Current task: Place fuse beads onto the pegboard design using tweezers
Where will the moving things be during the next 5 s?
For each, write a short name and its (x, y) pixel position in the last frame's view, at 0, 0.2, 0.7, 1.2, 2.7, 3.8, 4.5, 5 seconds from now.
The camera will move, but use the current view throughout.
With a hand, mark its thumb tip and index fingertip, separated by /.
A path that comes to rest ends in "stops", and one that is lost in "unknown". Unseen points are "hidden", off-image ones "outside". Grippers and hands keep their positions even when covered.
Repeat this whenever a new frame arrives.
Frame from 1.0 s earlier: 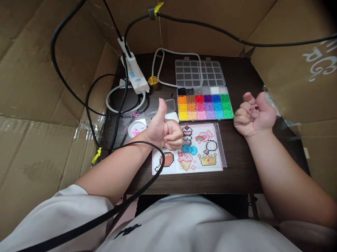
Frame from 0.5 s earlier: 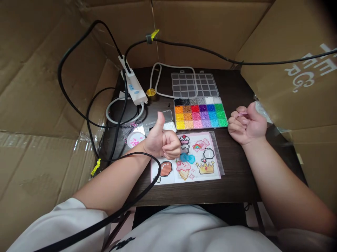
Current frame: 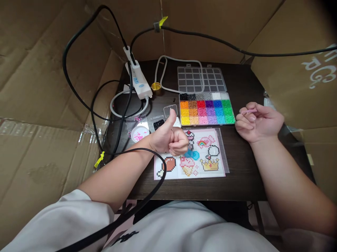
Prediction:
pink tweezers: (251, 111) (248, 109) (246, 107) (244, 106) (210, 100) (209, 104) (225, 105) (250, 150)
left hand: (170, 106)/(169, 144) (171, 107)/(169, 144) (173, 107)/(171, 144) (176, 109)/(171, 144) (184, 121)/(172, 144) (186, 124)/(174, 145) (184, 123)/(173, 145) (178, 115)/(172, 144)
right hand: (255, 106)/(253, 109) (256, 107)/(252, 105) (250, 102)/(251, 103) (245, 103)/(245, 102) (203, 101)/(201, 100) (200, 104)/(198, 103) (210, 102)/(209, 101) (244, 147)/(245, 145)

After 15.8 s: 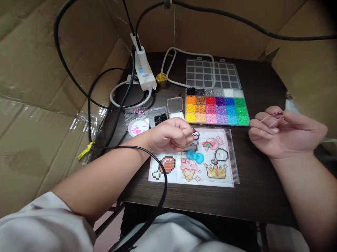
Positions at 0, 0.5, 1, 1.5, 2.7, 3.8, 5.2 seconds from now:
pink tweezers: (272, 121) (264, 125) (255, 128) (250, 131) (268, 116) (264, 114) (253, 161)
left hand: (186, 147)/(170, 135) (195, 144)/(173, 131) (198, 140)/(173, 128) (199, 140)/(173, 129) (197, 138)/(172, 129) (197, 142)/(175, 131) (200, 139)/(175, 129)
right hand: (280, 114)/(279, 113) (271, 126)/(264, 127) (255, 130)/(249, 127) (238, 136)/(236, 133) (258, 117)/(255, 109) (262, 112)/(255, 112) (247, 158)/(241, 156)

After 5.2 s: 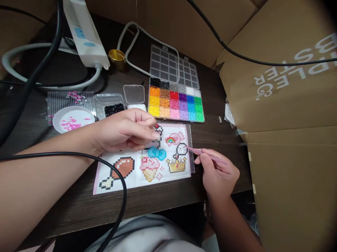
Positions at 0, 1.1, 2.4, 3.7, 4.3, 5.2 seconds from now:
pink tweezers: (206, 155) (205, 153) (236, 129) (199, 101) (182, 96) (181, 98)
left hand: (162, 138)/(134, 127) (161, 139)/(134, 128) (158, 137)/(131, 128) (159, 137)/(128, 130) stops
right hand: (202, 153)/(198, 151) (200, 151)/(195, 148) (241, 128)/(236, 124) (189, 98)/(184, 96) (173, 92)/(170, 91) (172, 93)/(169, 92)

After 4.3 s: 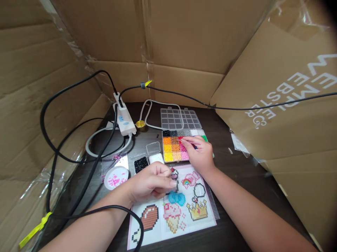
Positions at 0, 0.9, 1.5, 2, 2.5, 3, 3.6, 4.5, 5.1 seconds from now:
pink tweezers: (191, 142) (190, 143) (201, 143) (236, 193) (227, 196) stops
right hand: (183, 141)/(181, 140) (183, 140)/(181, 140) (189, 137)/(189, 137) (227, 189)/(228, 184) (216, 192)/(214, 188) (215, 191)/(213, 188) (215, 191)/(213, 187) (216, 193)/(214, 189) (214, 194)/(211, 189)

